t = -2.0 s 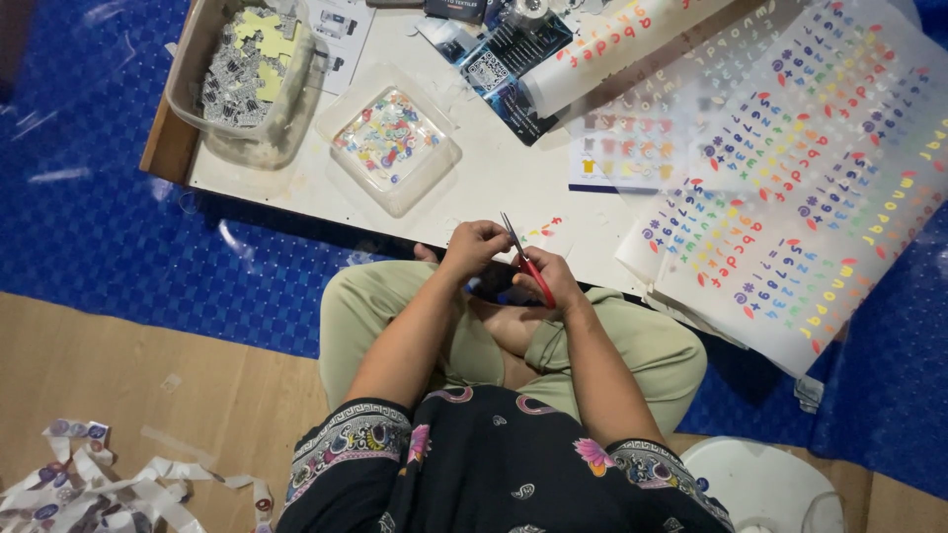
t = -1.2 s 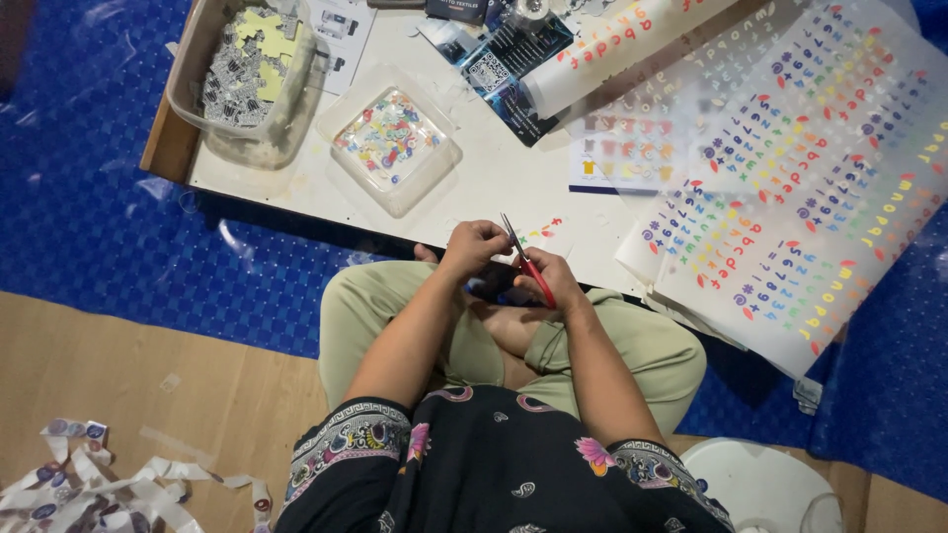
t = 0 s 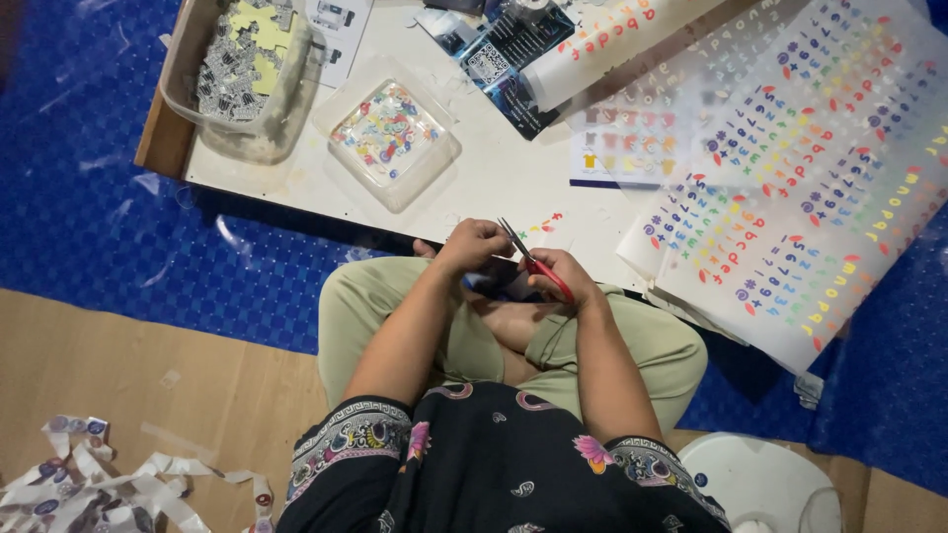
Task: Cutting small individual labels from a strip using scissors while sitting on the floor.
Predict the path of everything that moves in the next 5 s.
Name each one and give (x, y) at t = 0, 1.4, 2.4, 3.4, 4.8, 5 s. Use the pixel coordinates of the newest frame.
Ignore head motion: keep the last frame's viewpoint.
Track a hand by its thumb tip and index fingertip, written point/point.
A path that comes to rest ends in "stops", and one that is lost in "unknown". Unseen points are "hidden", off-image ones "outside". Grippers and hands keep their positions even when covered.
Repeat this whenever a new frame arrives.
red-handled scissors: (532, 261) (537, 266) (595, 245) (556, 227) (573, 219) (560, 222)
left hand: (505, 244)/(508, 247) (503, 257)/(502, 258) (312, 179)/(307, 184) (502, 253)/(495, 245) (494, 236)/(496, 216) (504, 260)/(520, 231)
right hand: (524, 286)/(523, 274) (527, 292)/(527, 276) (578, 267)/(594, 245) (543, 245)/(567, 228) (550, 220)/(569, 208) (542, 226)/(564, 210)

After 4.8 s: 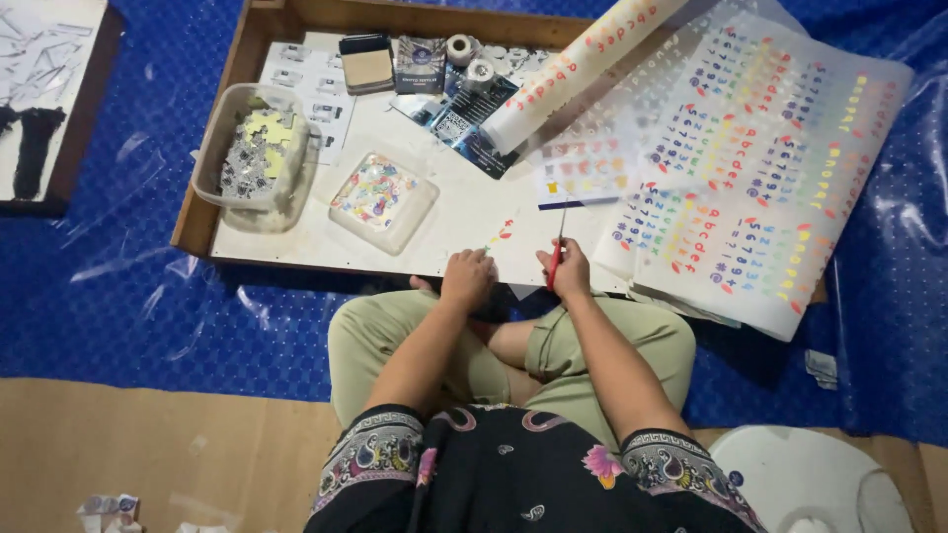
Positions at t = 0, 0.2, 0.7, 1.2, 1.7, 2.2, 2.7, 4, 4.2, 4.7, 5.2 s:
red-handled scissors: (557, 252) (546, 255) (519, 270) (542, 265) (561, 248) (549, 246) (506, 292) (502, 283) (503, 281) (506, 281) (521, 267)
clear strip with colorful labels: (501, 235) (501, 235) (501, 235) (518, 256) (536, 252) (525, 242) (494, 234) (505, 249) stops
left hand: (491, 279)/(490, 262) (504, 299)/(513, 271) (491, 265)/(473, 256) (501, 262)/(500, 255) (510, 272)/(504, 261) (496, 256)/(494, 254) (471, 250)/(471, 250) (482, 263)/(482, 264) (481, 263)/(481, 263) (483, 265)/(482, 266) (494, 285)/(499, 279)
right hand: (536, 255)/(553, 244) (530, 260)/(547, 246) (508, 286)/(520, 269) (522, 261)/(534, 250) (532, 254)/(546, 242) (525, 248)/(539, 238) (493, 303)/(497, 299) (488, 294)/(495, 287) (489, 291)/(498, 284) (494, 289)/(501, 280) (503, 277)/(513, 258)

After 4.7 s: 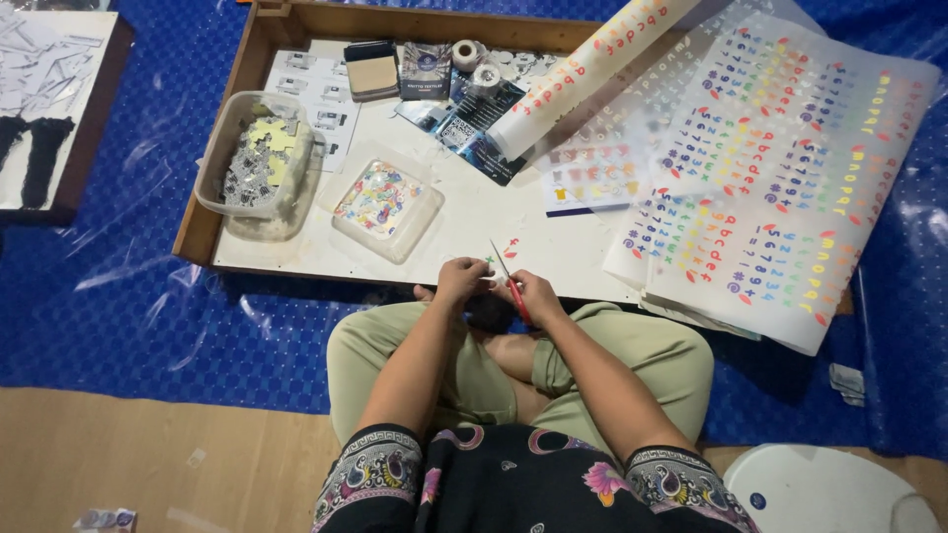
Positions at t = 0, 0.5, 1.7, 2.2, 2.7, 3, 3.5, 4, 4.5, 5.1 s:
red-handled scissors: (511, 283) (527, 268) (530, 267) (507, 285) (515, 286) stops
small green label: hidden (500, 267) (498, 269) (485, 249) (492, 260) stops
left hand: (487, 267)/(486, 267) (499, 287)/(504, 280) (499, 281)/(499, 281) (480, 258)/(478, 260) (484, 265)/(482, 267) stops
right hand: (499, 292)/(507, 282) (508, 280)/(518, 259) (510, 278)/(520, 260) (492, 295)/(497, 289) (504, 300)/(503, 294) stops

